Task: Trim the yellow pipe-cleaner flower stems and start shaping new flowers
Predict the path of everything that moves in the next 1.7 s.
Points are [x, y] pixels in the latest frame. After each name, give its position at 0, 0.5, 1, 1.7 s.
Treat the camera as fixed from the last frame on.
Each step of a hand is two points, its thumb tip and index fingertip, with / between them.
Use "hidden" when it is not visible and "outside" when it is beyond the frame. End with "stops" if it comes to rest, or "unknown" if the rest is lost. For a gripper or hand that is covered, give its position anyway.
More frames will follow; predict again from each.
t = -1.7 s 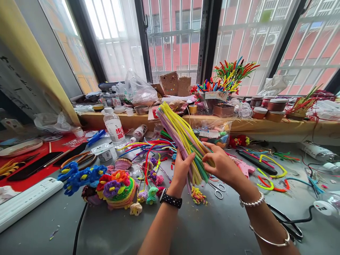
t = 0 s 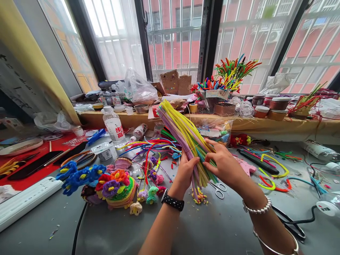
bundle of pastel pipe cleaners: [186, 141] [190, 141] [214, 137] [227, 122]
loose bunch of red, blue and pink pipe cleaners: [148, 146] [148, 146] [148, 146] [161, 146]
left hand: [200, 158]/[192, 142] [200, 159]/[194, 143] [207, 146]/[214, 144] [165, 140]/[168, 140]
right hand: [204, 161]/[206, 164] [205, 162]/[207, 165] [216, 155]/[214, 154] [229, 144]/[229, 143]

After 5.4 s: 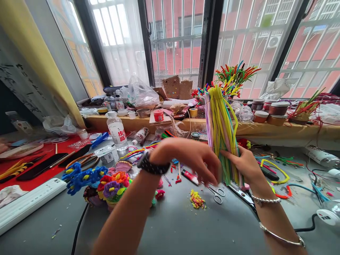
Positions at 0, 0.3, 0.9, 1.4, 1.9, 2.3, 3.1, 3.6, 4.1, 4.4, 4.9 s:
loose bunch of red, blue and pink pipe cleaners: [142, 150] [163, 151] [161, 150] [161, 148] [159, 150] [160, 149] [152, 149] [160, 151] [158, 151] stops
left hand: [206, 168]/[205, 170] [170, 141]/[171, 141] [165, 144]/[164, 146] [165, 142]/[164, 144] [163, 143]/[163, 145] [166, 145]/[164, 144] [172, 147]/[173, 148] [167, 140]/[168, 141] [161, 135]/[162, 136] stops

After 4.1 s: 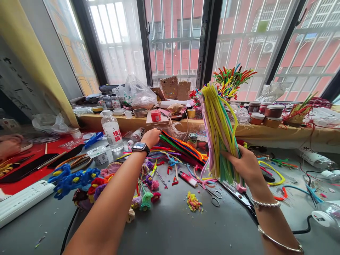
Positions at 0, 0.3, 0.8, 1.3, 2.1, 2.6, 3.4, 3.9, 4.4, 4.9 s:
bundle of pastel pipe cleaners: [219, 133] [218, 133] [217, 132] [216, 133] [216, 133] [215, 134] [212, 134] [203, 138] [202, 141] [188, 148]
loose bunch of red, blue and pink pipe cleaners: [155, 152] [155, 152] [155, 152] [155, 152] [155, 152] [155, 152] [153, 152] [149, 151] [145, 151] [145, 151]
left hand: [158, 136]/[159, 136] [157, 133]/[157, 134] [158, 133]/[160, 134] [158, 134]/[159, 135] [161, 134]/[160, 134] [157, 133]/[156, 133] [157, 150]/[156, 149] [155, 147]/[153, 144] unknown
right hand: [223, 151]/[225, 149] [222, 152]/[224, 150] [222, 152]/[223, 151] [221, 152]/[222, 150] [220, 152]/[222, 150] [220, 152]/[221, 151] [219, 152]/[219, 151] [221, 155]/[219, 147] [212, 154]/[212, 150] [197, 161]/[196, 157]

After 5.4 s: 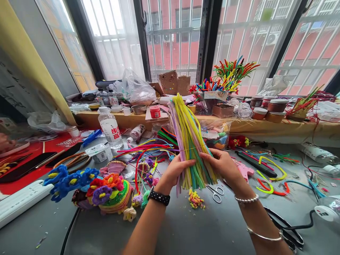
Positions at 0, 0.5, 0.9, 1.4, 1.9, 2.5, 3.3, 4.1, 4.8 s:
bundle of pastel pipe cleaners: [190, 142] [185, 146] [186, 144] [186, 142] [188, 145] [189, 149] [187, 150] [179, 143] [179, 145]
left hand: [197, 161]/[197, 154] [195, 157]/[196, 152] [194, 158]/[194, 152] [192, 158]/[193, 154] [194, 161]/[193, 155] [192, 164]/[194, 160] [194, 165]/[197, 155] [190, 159]/[189, 153] [191, 159]/[191, 153]
right hand: [201, 154]/[198, 153] [196, 160]/[194, 156] [206, 154]/[202, 156] [200, 162]/[197, 160] [197, 162]/[195, 157] [208, 162]/[201, 155] [201, 163]/[196, 160] [196, 165]/[198, 163] [196, 164]/[199, 164]

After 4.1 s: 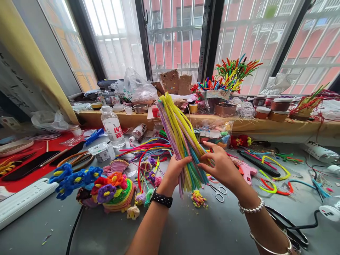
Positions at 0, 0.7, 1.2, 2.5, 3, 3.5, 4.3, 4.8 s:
bundle of pastel pipe cleaners: [181, 142] [182, 144] [193, 150] [199, 158] [197, 161] [190, 159] [163, 139] [159, 148]
pair of yellow pipe cleaners: hidden hidden hidden [207, 140] [238, 133] [329, 140] [266, 137] [254, 134]
left hand: [193, 158]/[192, 151] [194, 158]/[193, 152] [203, 164]/[202, 155] [209, 165]/[206, 153] [207, 170]/[206, 162] [198, 163]/[197, 157] [170, 135]/[162, 136] [187, 150]/[179, 139]
right hand: [199, 164]/[200, 162] [199, 163]/[202, 163] [208, 155]/[210, 160] [205, 149]/[202, 150] [240, 137]/[239, 137] [318, 144]/[331, 146] [269, 133]/[269, 141] [254, 135]/[254, 139]

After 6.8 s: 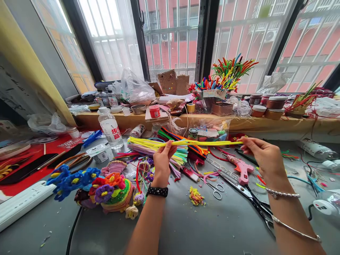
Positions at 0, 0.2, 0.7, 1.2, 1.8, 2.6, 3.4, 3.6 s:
pair of yellow pipe cleaners: [205, 143] [191, 140] [205, 148] [214, 145] [215, 145] [223, 142] [212, 143] [208, 141]
left hand: [171, 142]/[171, 141] [170, 143]/[171, 141] [191, 149]/[193, 146] [185, 147]/[184, 144] [180, 145]/[179, 144] [185, 146]/[184, 147] [171, 143]/[170, 147] [170, 143]/[169, 146]
right hand: [242, 140]/[241, 140] [244, 136]/[240, 140] [212, 143]/[206, 145] [217, 142]/[213, 143] [219, 141]/[217, 143] [240, 139]/[242, 141] [238, 139]/[239, 141] [234, 141]/[236, 143]

